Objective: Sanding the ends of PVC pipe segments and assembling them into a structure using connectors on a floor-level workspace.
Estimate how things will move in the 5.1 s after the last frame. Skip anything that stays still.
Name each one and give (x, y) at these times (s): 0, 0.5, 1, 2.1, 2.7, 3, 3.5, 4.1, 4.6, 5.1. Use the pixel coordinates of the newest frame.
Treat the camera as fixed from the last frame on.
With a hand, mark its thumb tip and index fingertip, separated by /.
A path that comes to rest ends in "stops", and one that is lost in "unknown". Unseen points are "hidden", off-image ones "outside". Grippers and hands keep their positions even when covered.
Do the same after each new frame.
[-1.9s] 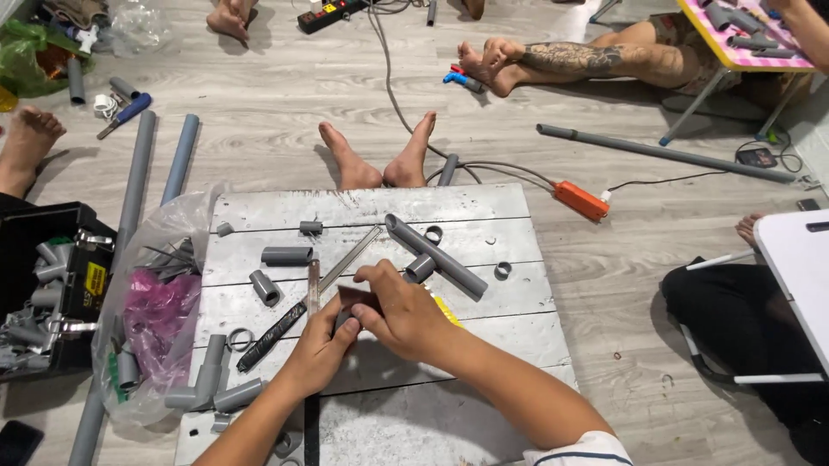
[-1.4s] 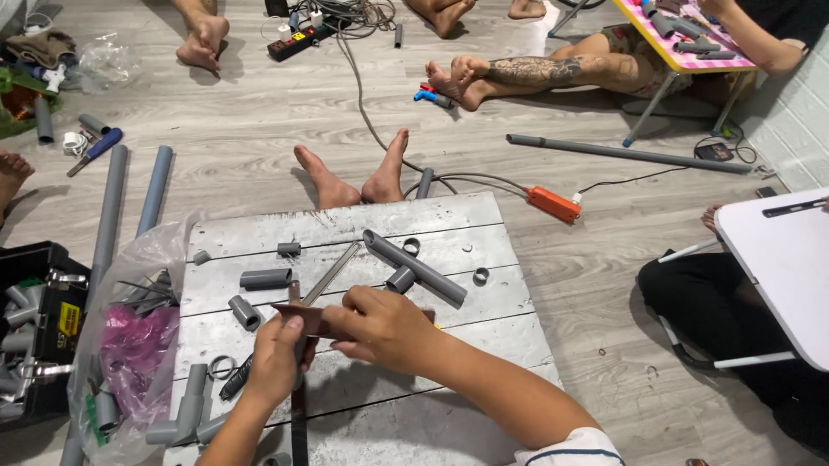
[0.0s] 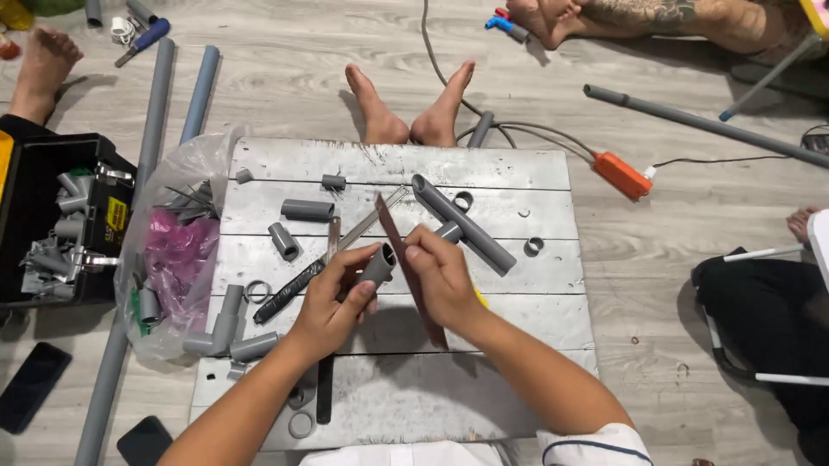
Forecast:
short gray PVC pipe segment: (372, 274) (370, 278) (367, 279) (377, 299) (377, 294) (372, 295) (371, 278) (371, 285) (378, 279) (376, 278)
reddish-brown sandpaper sheet: (411, 272) (415, 278) (423, 255) (385, 244) (389, 242) (387, 241) (384, 239) (387, 242) (386, 226) (384, 223)
left hand: (369, 280)/(380, 246) (375, 280)/(387, 246) (362, 280)/(377, 246) (376, 279)/(390, 254) (376, 278)/(388, 252) (371, 272)/(384, 245) (370, 274)/(367, 246) (378, 279)/(387, 254) (381, 285)/(390, 256) (380, 280)/(393, 263)
right hand: (412, 248)/(404, 267) (404, 244)/(400, 267) (424, 230)/(424, 244) (391, 265)/(399, 274) (396, 267)/(401, 273) (388, 266)/(395, 274) (391, 264)/(397, 270) (391, 267)/(398, 278) (392, 250)/(396, 263) (390, 243)/(392, 256)

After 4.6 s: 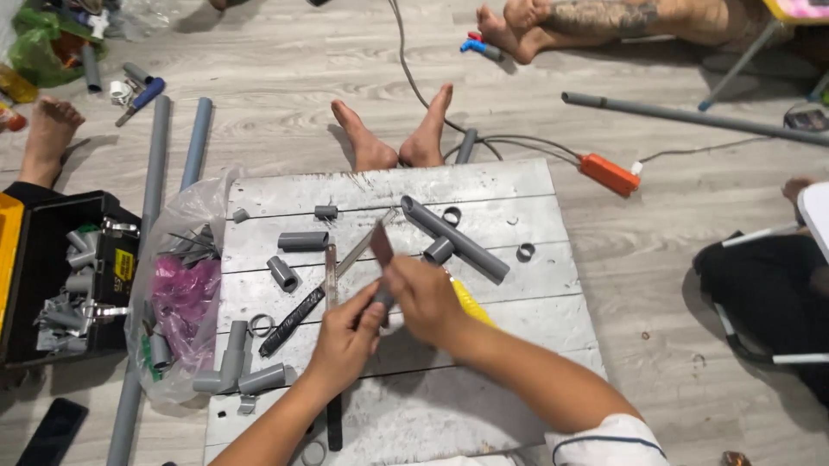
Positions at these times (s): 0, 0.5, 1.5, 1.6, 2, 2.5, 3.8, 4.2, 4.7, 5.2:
left hand: (382, 309)/(390, 280) (382, 304)/(394, 287) (373, 294)/(374, 266) (385, 303)/(391, 275) (377, 299)/(382, 277) (380, 307)/(385, 280) (383, 308)/(391, 282) (380, 310)/(389, 289) (383, 307)/(391, 281) (381, 305)/(390, 281)
right hand: (391, 274)/(396, 286) (388, 267)/(391, 280) (387, 291)/(393, 305) (392, 280)/(399, 294) (392, 286)/(399, 296) (394, 287)/(401, 297) (395, 272)/(400, 285) (391, 282)/(396, 292) (394, 270)/(398, 279) (390, 268)/(394, 282)

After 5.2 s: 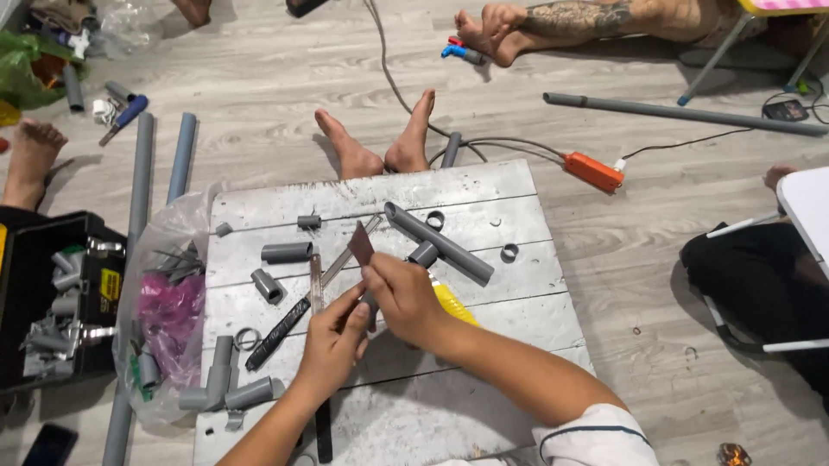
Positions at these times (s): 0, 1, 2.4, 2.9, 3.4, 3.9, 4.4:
short gray PVC pipe segment: (364, 308) (352, 297) (348, 303) (355, 311) (341, 305) (365, 314) (362, 311)
reddish-brown sandpaper sheet: (363, 251) (362, 257) (358, 263) (362, 256) (357, 269) (361, 254) (362, 257)
left hand: (365, 310)/(374, 285) (355, 304)/(357, 281) (351, 307)/(352, 278) (363, 317)/(368, 287) (341, 301)/(340, 268) (364, 313)/(368, 282) (363, 313)/(367, 287)
right hand: (369, 273)/(375, 286) (366, 284)/(374, 295) (361, 302)/(368, 311) (369, 287)/(374, 295) (356, 298)/(363, 307) (366, 284)/(370, 292) (368, 286)/(373, 294)

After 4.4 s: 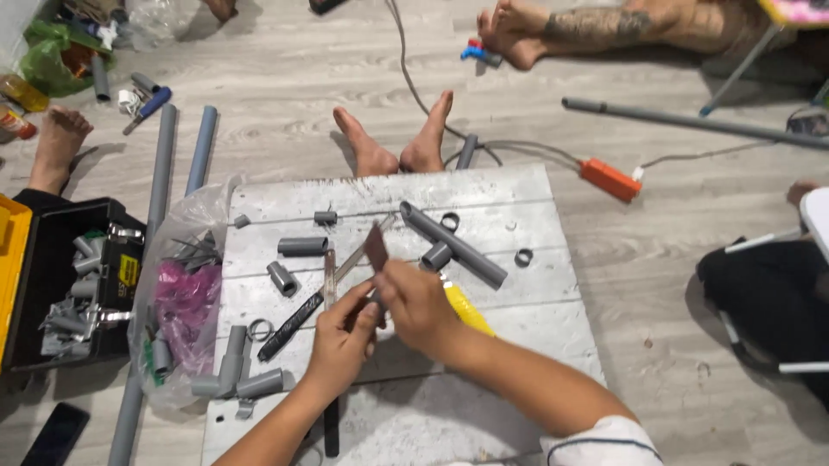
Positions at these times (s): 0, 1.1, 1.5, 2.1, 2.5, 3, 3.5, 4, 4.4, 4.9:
short gray PVC pipe segment: (373, 308) (361, 297) (360, 298) (378, 309) (364, 294) (361, 296) (356, 298) (358, 296) (350, 296) (346, 301)
reddish-brown sandpaper sheet: (377, 254) (371, 256) (374, 258) (375, 251) (373, 261) (374, 262) (370, 259) (368, 259) (418, 271) (384, 293)
left hand: (375, 309)/(379, 284) (370, 306)/(370, 275) (365, 302)/(366, 279) (379, 313)/(386, 291) (360, 293)/(368, 274) (357, 289)/(368, 271) (352, 293)/(364, 277) (354, 292)/(363, 275) (340, 280)/(358, 262) (339, 276)/(365, 272)
right hand: (382, 283)/(386, 291) (376, 281)/(384, 294) (375, 286)/(381, 295) (381, 272)/(388, 283) (373, 277)/(384, 294) (368, 284)/(378, 304) (364, 281)/(377, 300) (362, 289)/(377, 305) (411, 234)/(411, 258) (381, 262)/(384, 279)

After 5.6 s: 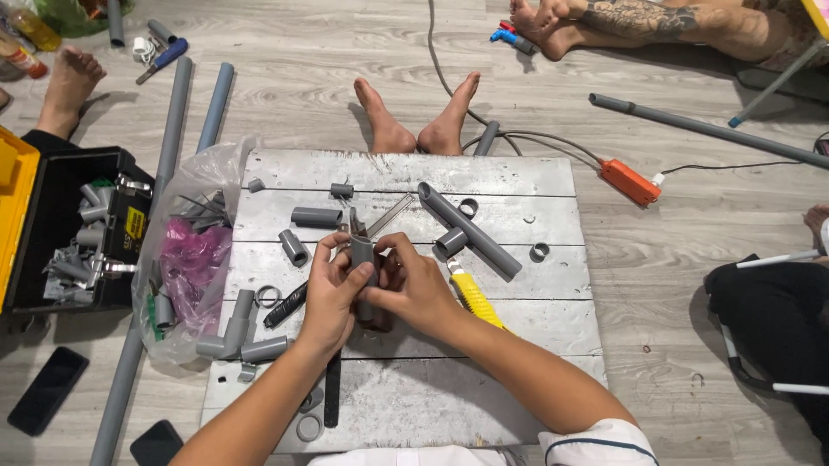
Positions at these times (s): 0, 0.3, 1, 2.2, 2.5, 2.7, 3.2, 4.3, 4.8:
short gray PVC pipe segment: (363, 277) (383, 266) (407, 264) (455, 327) (469, 310) (453, 301) (439, 303) (439, 297) (428, 314)
reddish-brown sandpaper sheet: (377, 272) (364, 260) (361, 272) (398, 299) (408, 316) (409, 328) (402, 337) stops
left hand: (371, 263)/(347, 239) (366, 259)/(361, 243) (371, 269)/(332, 227) (385, 282)/(371, 258) (391, 291)/(381, 259) (406, 293)/(407, 259) (401, 333)/(410, 278) stops
right hand: (363, 295)/(380, 253) (390, 264)/(387, 239) (388, 285)/(379, 260) (439, 349)/(445, 343) (455, 332)/(457, 305) (458, 304)/(452, 297) (443, 311)/(434, 290) (443, 306)/(437, 286) (442, 326)/(434, 309)

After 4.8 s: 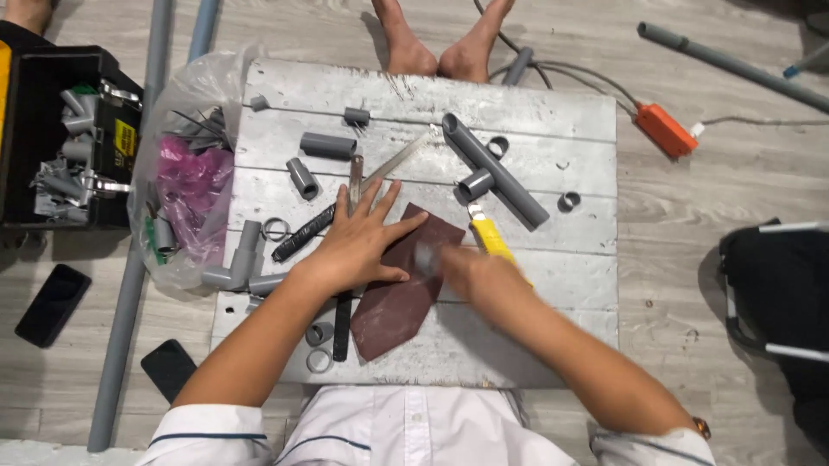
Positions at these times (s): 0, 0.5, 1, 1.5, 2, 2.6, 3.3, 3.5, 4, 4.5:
short gray PVC pipe segment: (433, 261) (438, 258) (437, 246) (467, 264) (466, 264) (455, 269) (462, 252) (469, 242) (472, 238) (499, 226)
reddish-brown sandpaper sheet: (403, 282) (402, 284) (401, 285) (403, 286) (404, 299) (404, 299) (407, 298) (412, 288) (436, 260) (441, 263)
left hand: (403, 281)/(420, 219) (403, 282)/(422, 220) (404, 282)/(422, 220) (406, 280)/(421, 221) (435, 265)/(431, 243) (402, 222)/(404, 235) (425, 276)/(419, 239) (422, 269)/(422, 240) (423, 238)/(398, 210) (422, 234)/(421, 227)
right hand: (446, 274)/(439, 256) (452, 270)/(443, 255) (453, 261)/(440, 237) (476, 249)/(454, 249) (471, 244)/(447, 247) (461, 249)/(444, 254) (465, 269)/(465, 239) (463, 265)/(474, 234) (460, 259)/(449, 234) (462, 240)/(480, 227)

